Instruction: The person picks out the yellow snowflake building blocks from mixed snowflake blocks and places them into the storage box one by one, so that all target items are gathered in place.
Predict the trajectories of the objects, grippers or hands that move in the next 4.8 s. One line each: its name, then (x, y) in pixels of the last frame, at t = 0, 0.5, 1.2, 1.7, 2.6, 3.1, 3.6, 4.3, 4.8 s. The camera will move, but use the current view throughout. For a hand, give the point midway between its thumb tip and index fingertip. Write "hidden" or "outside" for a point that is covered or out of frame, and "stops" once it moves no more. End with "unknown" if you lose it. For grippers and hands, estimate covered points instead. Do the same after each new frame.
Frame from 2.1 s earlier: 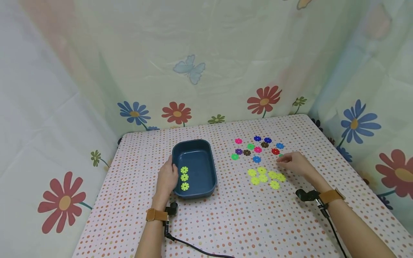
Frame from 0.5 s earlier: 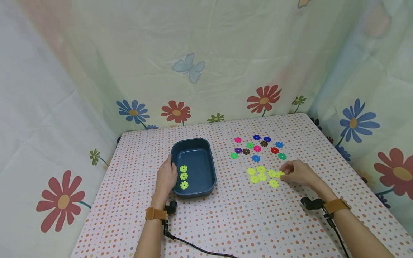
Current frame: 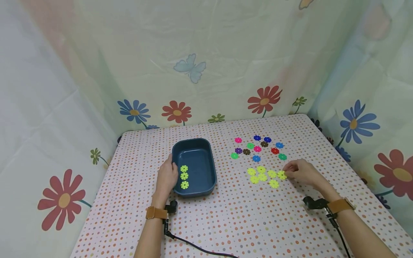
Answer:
yellow snowflake block: (282, 175) (270, 161) (230, 146) (206, 148) (184, 159) stops
right hand: (293, 173) (281, 159) (241, 143) (216, 145) (195, 156) (196, 158) (195, 158) (197, 157) (201, 145)

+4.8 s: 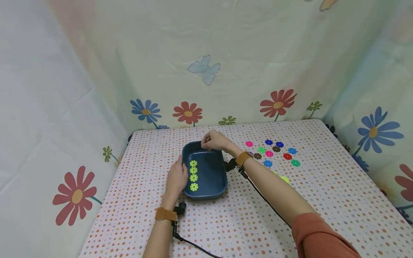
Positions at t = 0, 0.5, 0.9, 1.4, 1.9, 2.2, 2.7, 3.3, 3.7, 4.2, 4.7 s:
yellow snowflake block: (285, 179) (285, 179) (285, 179) (285, 179) (285, 179) (285, 179) (284, 180) (285, 180) (286, 180) (276, 168) (240, 152)
right hand: (211, 147) (239, 143) (268, 148) (296, 163) (300, 171) (296, 176) (294, 181) (296, 179) (297, 178) (288, 165) (252, 149)

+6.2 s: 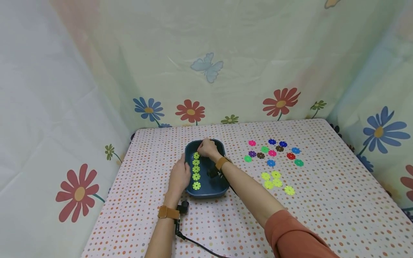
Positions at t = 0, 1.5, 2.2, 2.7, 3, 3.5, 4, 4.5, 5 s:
right hand: (211, 152) (207, 150) (235, 141) (280, 148) (294, 156) (299, 170) (299, 188) (300, 191) (302, 190)

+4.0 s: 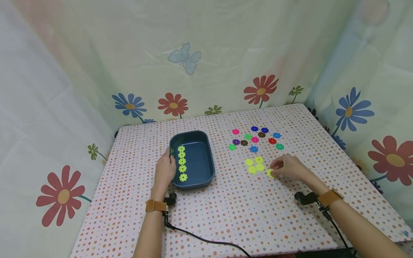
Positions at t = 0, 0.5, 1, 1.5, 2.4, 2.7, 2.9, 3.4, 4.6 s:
yellow snowflake block: (270, 173) (270, 174) (271, 173) (264, 162) (204, 153) (192, 161) (189, 166) (193, 172) (196, 176)
right hand: (280, 171) (281, 174) (282, 173) (275, 159) (215, 151) (203, 158) (201, 163) (205, 167) (205, 170)

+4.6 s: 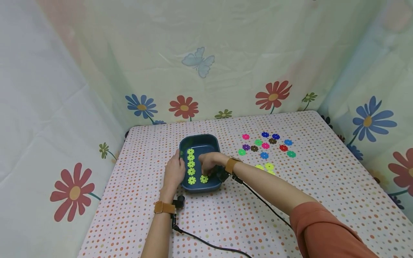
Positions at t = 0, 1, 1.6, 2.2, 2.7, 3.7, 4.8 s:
right hand: (213, 174) (212, 164) (241, 145) (282, 150) (286, 158) (279, 166) (279, 159)

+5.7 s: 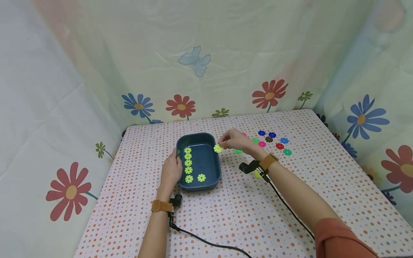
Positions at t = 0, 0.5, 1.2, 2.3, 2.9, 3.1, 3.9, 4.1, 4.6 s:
yellow snowflake block: (218, 148) (203, 154) (199, 165) (201, 170) stops
right hand: (229, 145) (213, 150) (209, 161) (209, 165) (209, 160) (209, 154) (259, 140) (268, 142) (280, 160)

